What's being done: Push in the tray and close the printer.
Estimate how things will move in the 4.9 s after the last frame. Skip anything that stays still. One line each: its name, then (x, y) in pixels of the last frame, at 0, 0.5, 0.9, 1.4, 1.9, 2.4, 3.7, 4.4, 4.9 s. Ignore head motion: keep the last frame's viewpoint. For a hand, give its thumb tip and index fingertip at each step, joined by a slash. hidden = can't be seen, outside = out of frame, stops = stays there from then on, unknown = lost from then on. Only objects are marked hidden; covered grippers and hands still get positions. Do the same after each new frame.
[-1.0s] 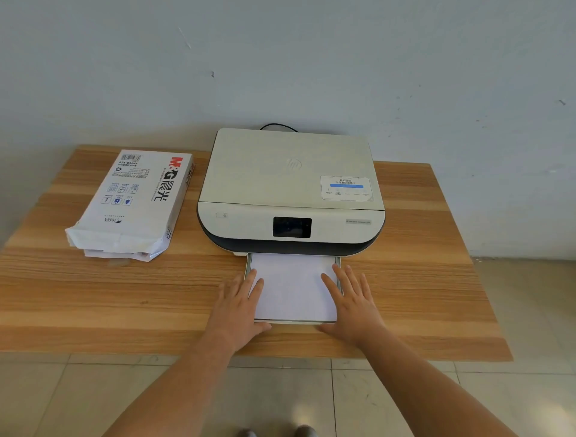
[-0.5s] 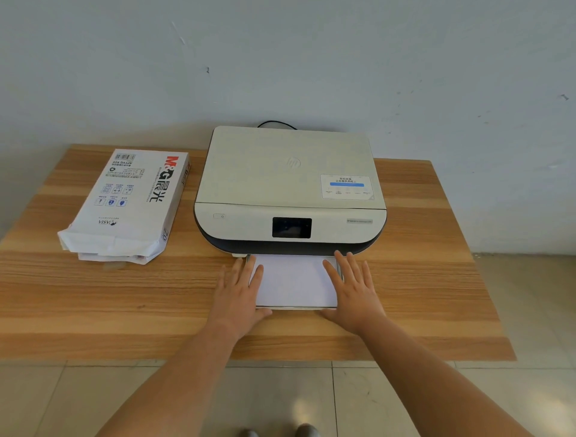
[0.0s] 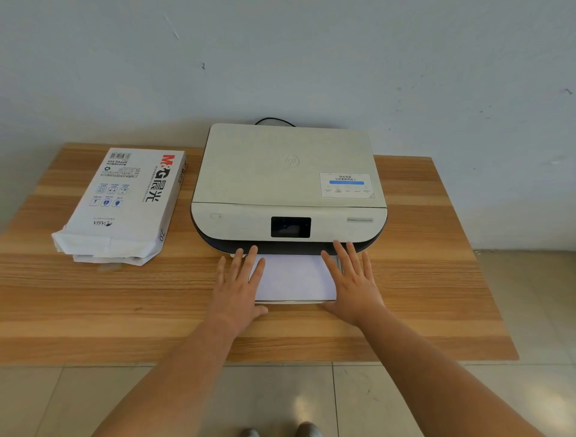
printer paper tray with white paper: (294, 279) (295, 273) (294, 269) (295, 263) (294, 260) (294, 258) (293, 255) stops
left hand: (271, 303)/(262, 253) (269, 287)/(258, 239) (269, 280)/(260, 232) (269, 271)/(262, 222) (269, 266)/(260, 215) (269, 263)/(261, 212) (270, 255)/(261, 212) stops
right hand: (318, 298)/(325, 248) (318, 288)/(328, 238) (319, 279)/(326, 231) (318, 271)/(326, 221) (318, 265)/(328, 214) (318, 266)/(327, 214) (316, 258)/(327, 214) stops

